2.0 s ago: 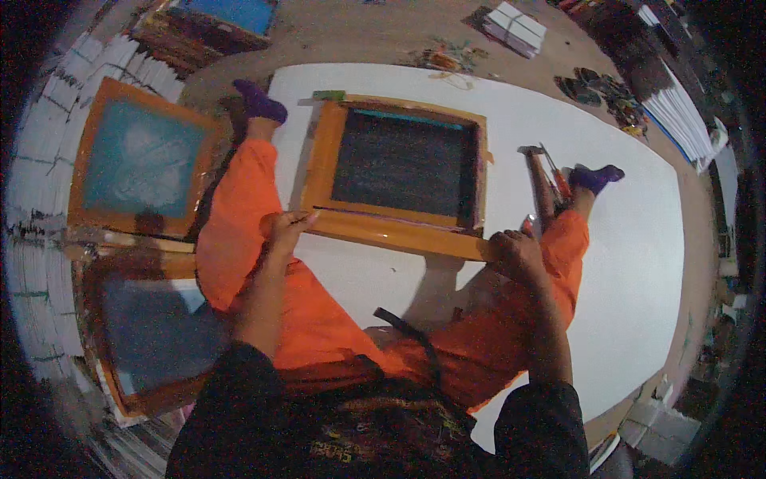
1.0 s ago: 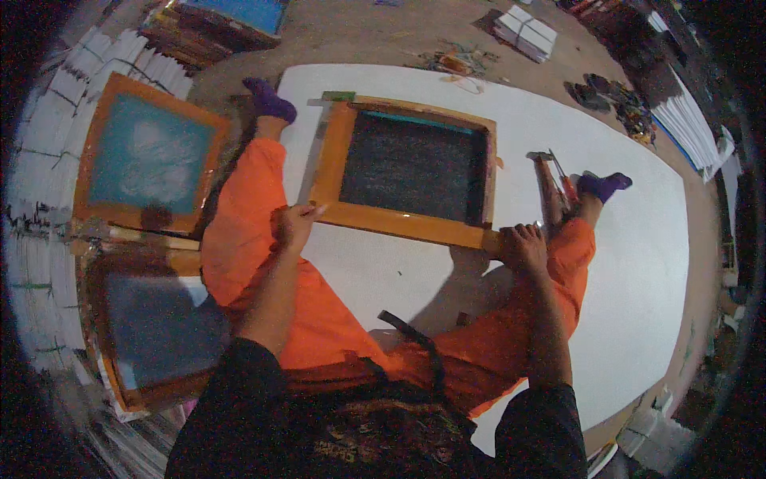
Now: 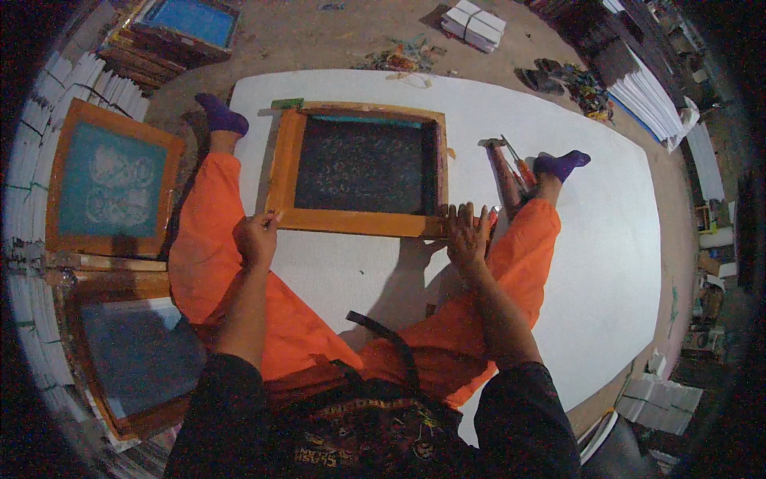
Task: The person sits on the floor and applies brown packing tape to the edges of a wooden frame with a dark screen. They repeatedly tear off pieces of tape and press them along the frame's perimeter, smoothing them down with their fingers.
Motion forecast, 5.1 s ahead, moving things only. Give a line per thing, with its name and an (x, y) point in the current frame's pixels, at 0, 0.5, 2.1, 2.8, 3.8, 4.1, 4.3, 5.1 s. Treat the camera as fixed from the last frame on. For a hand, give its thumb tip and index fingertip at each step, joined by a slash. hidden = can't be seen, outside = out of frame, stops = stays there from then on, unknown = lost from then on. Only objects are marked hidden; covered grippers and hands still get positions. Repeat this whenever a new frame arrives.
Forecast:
roll of brown packing tape: (462, 226) (471, 227) (471, 228) (471, 229) (473, 230) (473, 230) (473, 230) (472, 247)
red utility knife: (493, 218) hidden (444, 275) hidden hidden hidden hidden hidden
right hand: (454, 230)/(454, 207) (488, 216)/(490, 202) (449, 231)/(447, 232) (406, 263)/(402, 244) (449, 241)/(448, 218) (450, 239)/(449, 218) (450, 238)/(449, 218) (444, 261)/(443, 247)

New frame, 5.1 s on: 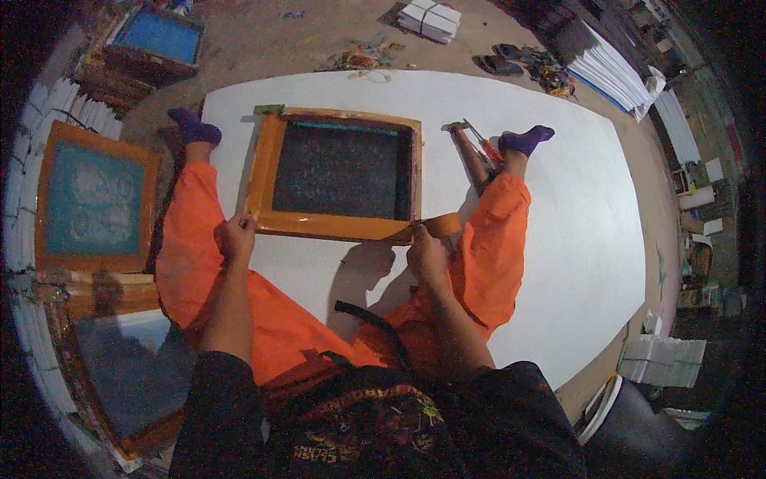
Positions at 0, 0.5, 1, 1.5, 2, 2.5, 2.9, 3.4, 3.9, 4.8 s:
roll of brown packing tape: (444, 225) (444, 225) (445, 224) (445, 224) (447, 218) (449, 160) (450, 172) stops
strip of brown packing tape: (335, 225) (336, 224) (336, 224) (335, 229) (331, 231) (332, 230) (332, 231) (331, 219) (333, 214) (329, 210)
left hand: (253, 216)/(246, 219) (256, 215)/(250, 218) (256, 215)/(248, 218) (251, 218)/(247, 221) (246, 223)/(241, 224) (247, 221)/(241, 224) (247, 222)/(242, 226) (244, 208)/(241, 217) (249, 201)/(245, 207) (246, 214)/(242, 218)
right hand: (419, 242)/(417, 230) (413, 244)/(414, 227) (433, 235)/(440, 229) (455, 188)/(463, 182) (445, 218)/(455, 216) (439, 165)/(451, 162) (426, 192)/(433, 182) (409, 222)/(409, 216) (421, 217)/(426, 212) (429, 197)/(430, 194)

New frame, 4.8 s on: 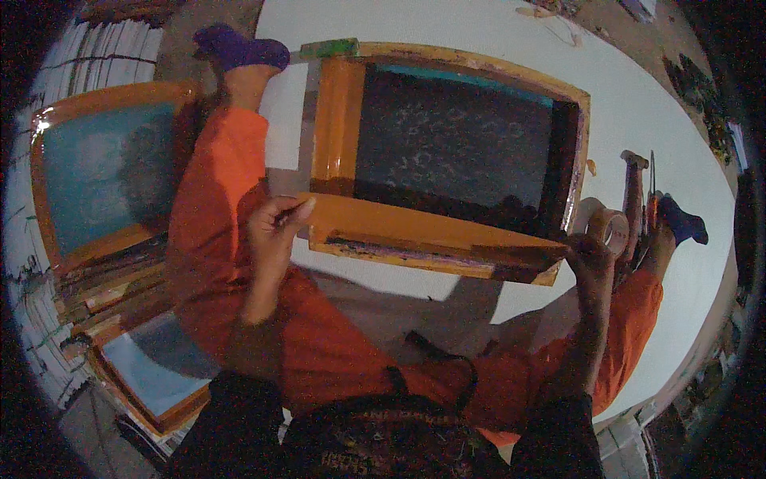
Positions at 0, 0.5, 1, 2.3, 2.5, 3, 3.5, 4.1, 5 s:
strip of brown packing tape: (437, 231) (439, 228) (446, 225) (439, 234) (438, 238) (443, 246) stops
left hand: (310, 203)/(304, 204) (308, 201)/(304, 200) (299, 199)/(298, 195) (317, 216)/(311, 210) (318, 212)/(311, 207) (327, 230)/(323, 219) (322, 230)/(323, 220) (332, 227)/(330, 221) (326, 230)/(315, 232)
right hand: (568, 250)/(570, 244) (579, 239)/(578, 235) (575, 242)/(591, 219) (559, 260)/(556, 248) (559, 264)/(553, 250) (553, 261)/(549, 248) (556, 263)/(548, 254) stops

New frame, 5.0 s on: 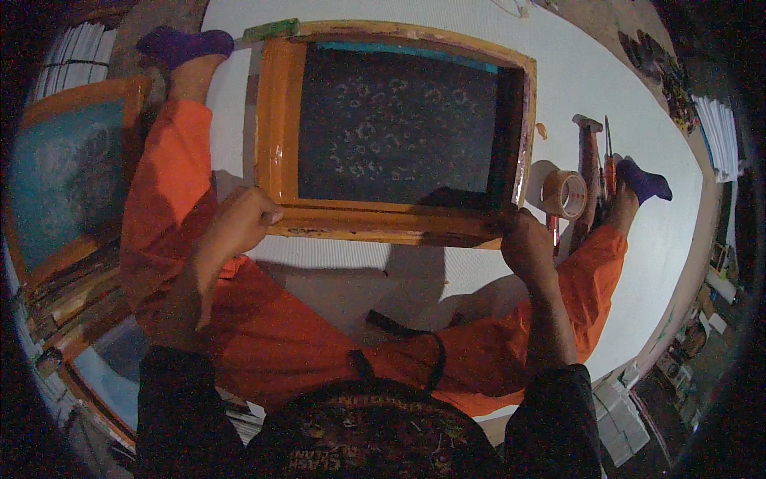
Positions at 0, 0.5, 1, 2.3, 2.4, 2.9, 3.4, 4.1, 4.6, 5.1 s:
strip of brown packing tape: (391, 220) (392, 221) (392, 221) (379, 228) (378, 227) (386, 235) (390, 232) (395, 230) stops
left hand: (275, 214)/(264, 218) (272, 213)/(263, 214) (276, 215)/(269, 216) (343, 243)/(349, 226) (340, 241)/(343, 225) (314, 252)/(304, 231) (304, 243)/(300, 228) (301, 246)/(290, 217) (285, 255)/(276, 226) (287, 258)/(280, 229)
right hand: (513, 229)/(499, 219) (511, 228)/(499, 217) (508, 229)/(503, 216) (397, 249)/(391, 225) (406, 248)/(399, 225) (448, 251)/(448, 231) (467, 246)/(471, 224) (478, 252)/(491, 215) (490, 260)/(501, 221) (501, 260)/(512, 225)

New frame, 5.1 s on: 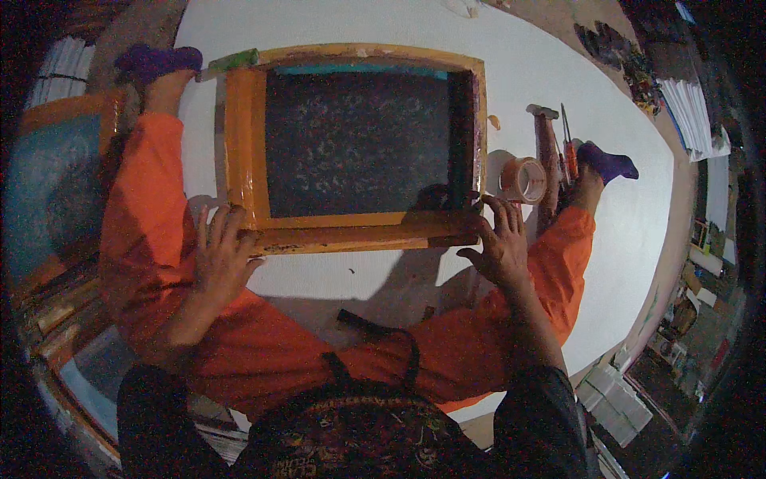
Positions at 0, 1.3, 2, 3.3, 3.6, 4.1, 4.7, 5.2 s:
strip of brown packing tape: (363, 232) (359, 220) (351, 222) (359, 212) (356, 215) (350, 208) (359, 209) (348, 204)
left hand: (257, 264)/(249, 236) (260, 241)/(251, 221) (303, 256)/(295, 216) (291, 246)/(252, 218) (265, 215)/(248, 207) (247, 205)/(237, 195) (244, 204)/(244, 200) (238, 202)/(241, 202)
right hand: (467, 252)/(474, 215) (472, 229)/(468, 218) (394, 248)/(403, 205) (447, 234)/(482, 210) (406, 231)/(441, 198) (402, 236)/(436, 207) (471, 212)/(484, 208) (464, 199)/(471, 200)

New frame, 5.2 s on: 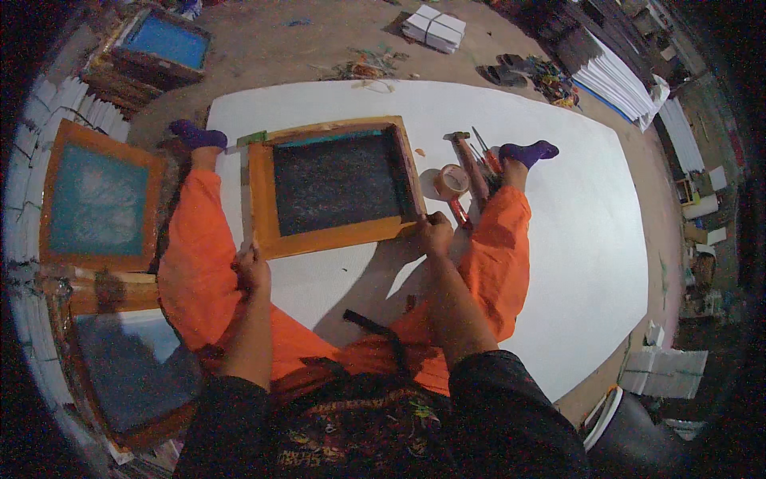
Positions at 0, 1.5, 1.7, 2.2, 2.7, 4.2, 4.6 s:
strip of brown packing tape: (340, 237) (348, 244) (350, 250) (348, 252) (348, 244) (357, 243) (367, 241)
right hand: (425, 219)/(433, 221) (434, 235)/(429, 218) (439, 224)/(442, 204) (430, 238)/(435, 231) (434, 231)/(437, 227) (271, 251)/(278, 237) (291, 238)/(294, 228)

